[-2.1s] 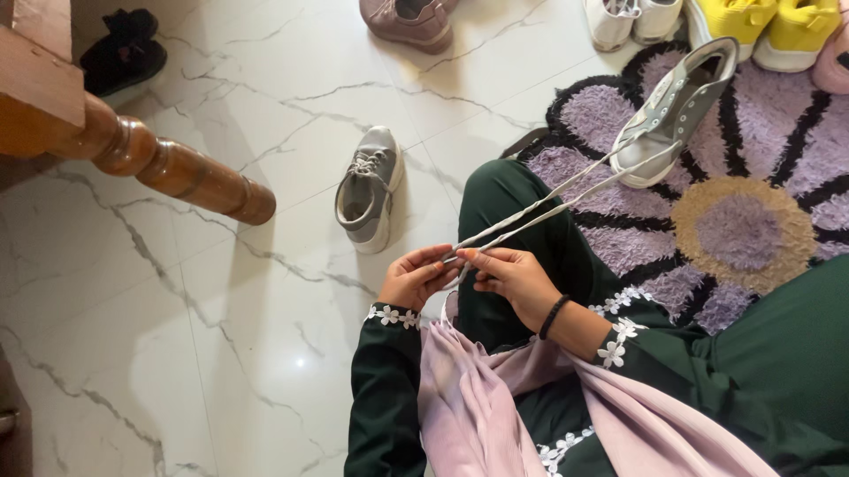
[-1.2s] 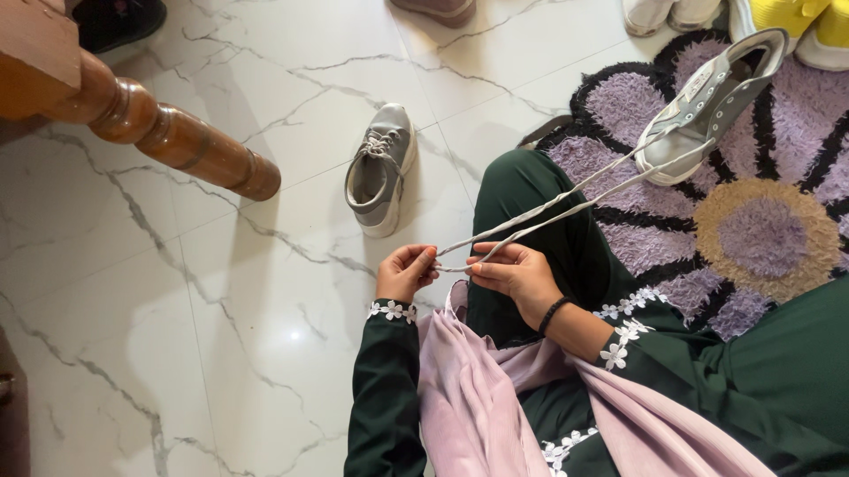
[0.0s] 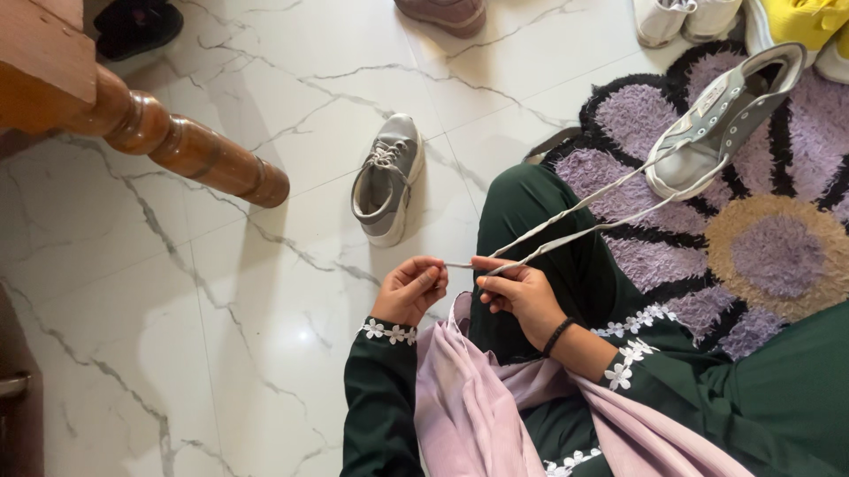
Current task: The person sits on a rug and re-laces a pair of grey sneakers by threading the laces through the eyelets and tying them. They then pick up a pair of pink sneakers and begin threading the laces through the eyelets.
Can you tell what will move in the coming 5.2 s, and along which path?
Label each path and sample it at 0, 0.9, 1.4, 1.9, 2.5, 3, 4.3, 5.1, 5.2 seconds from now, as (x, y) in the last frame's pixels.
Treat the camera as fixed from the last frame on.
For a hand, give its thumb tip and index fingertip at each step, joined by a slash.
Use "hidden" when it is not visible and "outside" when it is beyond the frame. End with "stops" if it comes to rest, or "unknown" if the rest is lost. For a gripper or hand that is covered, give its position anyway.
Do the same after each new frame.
light grey shoelace: (557, 229) (552, 230) (550, 228) (541, 228) (539, 226) (569, 225) (583, 216) (608, 236) (610, 220)
left hand: (432, 269)/(439, 262) (424, 259)/(429, 273) (414, 277)/(412, 305) (393, 286)/(400, 290) (385, 272)/(392, 286) (515, 226)/(515, 222) (518, 250)/(520, 262) (546, 232)/(544, 226) (600, 216)/(597, 206)
right hand: (482, 281)/(474, 263) (481, 278)/(474, 258) (484, 280)/(479, 251) (494, 270)/(497, 232) (489, 272)/(488, 240) (476, 291)/(473, 269) (622, 198)/(612, 192) (621, 218)/(616, 217) (608, 226)/(601, 225)

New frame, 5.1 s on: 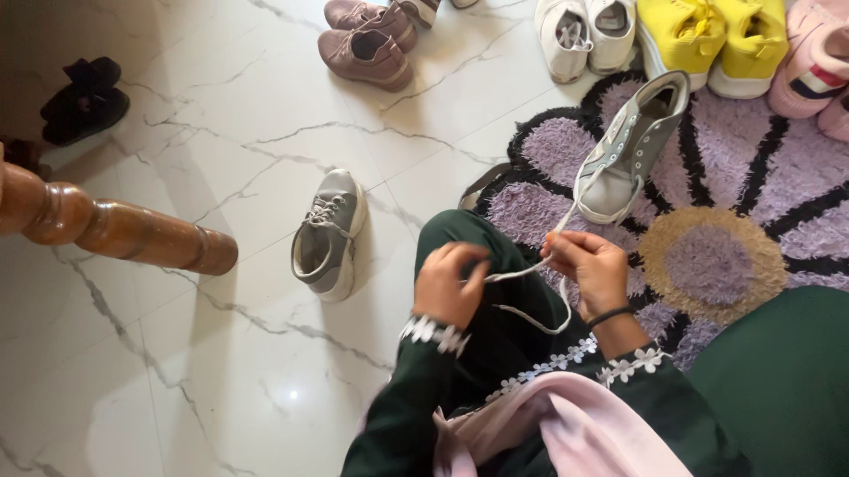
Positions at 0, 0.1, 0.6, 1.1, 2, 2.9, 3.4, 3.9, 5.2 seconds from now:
grey sneaker with white sole: (630, 148) (630, 148) (630, 148) (630, 148) (630, 148) (630, 148) (646, 131) (637, 141) (616, 192)
light grey shoelace: (544, 260) (544, 244) (539, 193) (507, 196) (618, 239) (632, 248) (664, 244) (664, 249) (582, 217)
left hand: (483, 265)/(482, 259) (532, 242)/(530, 232) (484, 224)/(488, 210) (428, 215)/(420, 196) (613, 260)/(629, 250) (605, 264)/(611, 250) (645, 194)/(630, 161) (617, 161)/(597, 142) (577, 214)/(575, 197)
right hand: (555, 240)/(552, 240) (543, 250)/(539, 249) (585, 264)/(579, 250) (585, 357)/(553, 323) (627, 263)/(628, 256) (675, 234)/(669, 234) (719, 212)/(710, 212) (709, 220)/(704, 208) (606, 217)/(608, 212)

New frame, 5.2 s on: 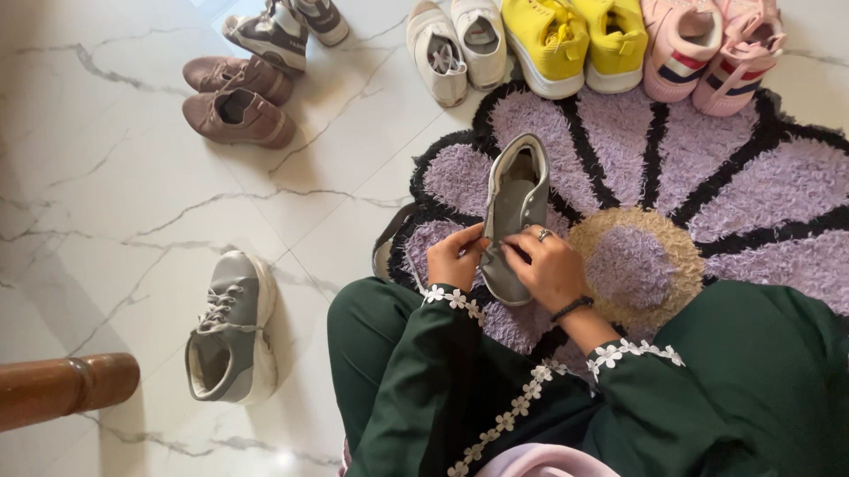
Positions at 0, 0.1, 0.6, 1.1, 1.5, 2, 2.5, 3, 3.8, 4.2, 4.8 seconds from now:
light grey shoelace: (488, 246) (489, 245) (495, 242) (471, 247) (470, 230) (448, 245) (452, 252) (471, 253) (501, 256) (481, 246) (488, 248)
left hand: (485, 241)/(480, 224) (486, 241)/(481, 225) (488, 241)/(487, 234) (404, 219)/(407, 211) (431, 221)/(434, 218) (399, 231)/(388, 208) (389, 238)/(368, 227) (460, 292)/(461, 281) (460, 250)/(473, 243) (426, 228)/(434, 207) (516, 266)/(517, 257)
right hand: (506, 246)/(508, 240) (504, 245)/(508, 238) (504, 246)/(507, 236) (551, 245)/(552, 226) (585, 293)/(584, 275) (573, 286)/(575, 268) (578, 283)/(580, 265) (555, 291)/(556, 275) (546, 277)/(537, 275) (513, 346)/(516, 344) (554, 248)/(556, 240)

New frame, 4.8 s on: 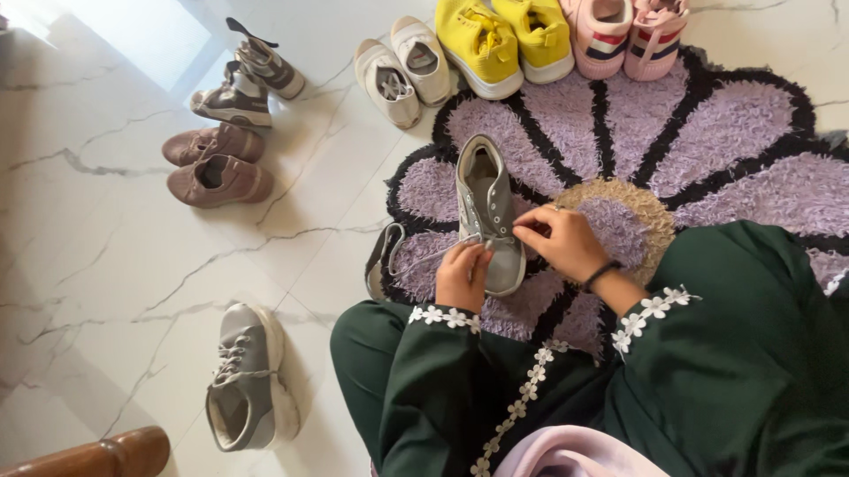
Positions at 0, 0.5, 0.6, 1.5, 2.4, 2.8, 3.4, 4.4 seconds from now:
light grey shoelace: (458, 245) (462, 242) (462, 242) (467, 241) (466, 240) (469, 242) stops
left hand: (487, 256)/(486, 247) (489, 255)/(487, 250) (488, 255)/(485, 250) (498, 241)/(491, 238) (503, 239)/(494, 234) (511, 235)/(502, 230) (504, 238)/(491, 225) (506, 235)/(503, 227)

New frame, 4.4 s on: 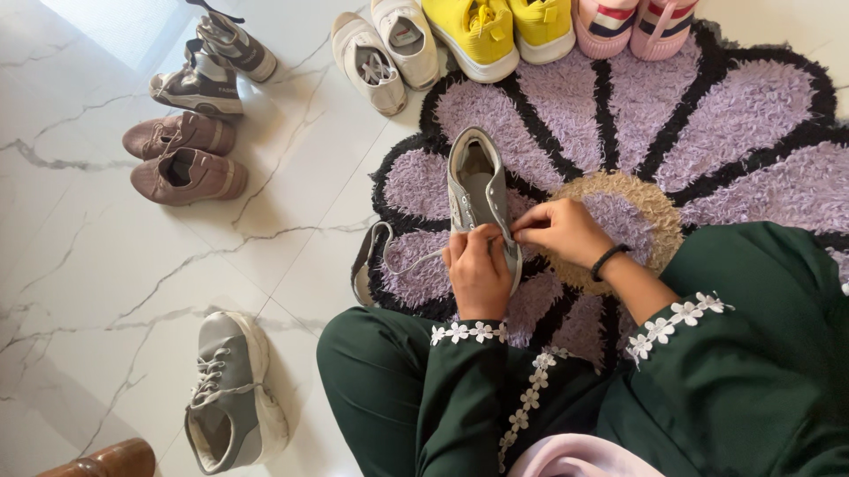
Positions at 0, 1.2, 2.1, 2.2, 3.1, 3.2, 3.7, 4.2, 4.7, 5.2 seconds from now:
light grey shoelace: (464, 244) (522, 230) (579, 181) (581, 185) (487, 227) (485, 226) (499, 223) (531, 249) (558, 258) (507, 227)
left hand: (498, 238)/(495, 230) (491, 264)/(482, 247) (479, 269)/(462, 250) (476, 266)/(460, 248) (437, 240)/(439, 235) (419, 238)/(420, 232) (403, 242)/(389, 224) (543, 275)/(539, 263) (540, 309)/(538, 292) (488, 228)/(465, 209)
right hand: (521, 236)/(517, 228) (571, 201)/(574, 191) (749, 123)/(729, 129) (762, 115)/(742, 125) (522, 235)/(529, 222) (534, 220)/(537, 217) (593, 181)/(590, 168) (549, 218)/(547, 210) (590, 177)/(582, 174) (520, 230)/(521, 218)

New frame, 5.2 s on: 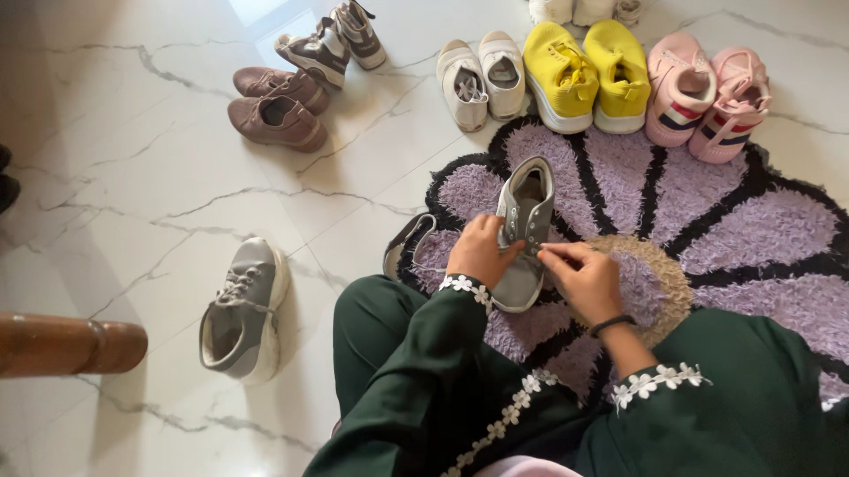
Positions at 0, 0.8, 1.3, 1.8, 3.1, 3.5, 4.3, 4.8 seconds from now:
light grey shoelace: (533, 249) (511, 250) (510, 244) (500, 237) (444, 225) (454, 248) (468, 240) (466, 242)
left hand: (516, 245)/(502, 223) (507, 249)/(507, 233) (490, 237)/(493, 235) (426, 235)/(413, 213) (394, 236)/(328, 212) (395, 228)/(361, 206) (428, 238)/(420, 200) (471, 291)/(473, 271)
right hand: (545, 254)/(547, 246) (519, 253)/(522, 245) (534, 257)/(530, 238) (579, 256)/(576, 235) (560, 269)/(559, 253) (560, 268)/(559, 254) (562, 272)/(559, 258) (557, 275)/(554, 261)

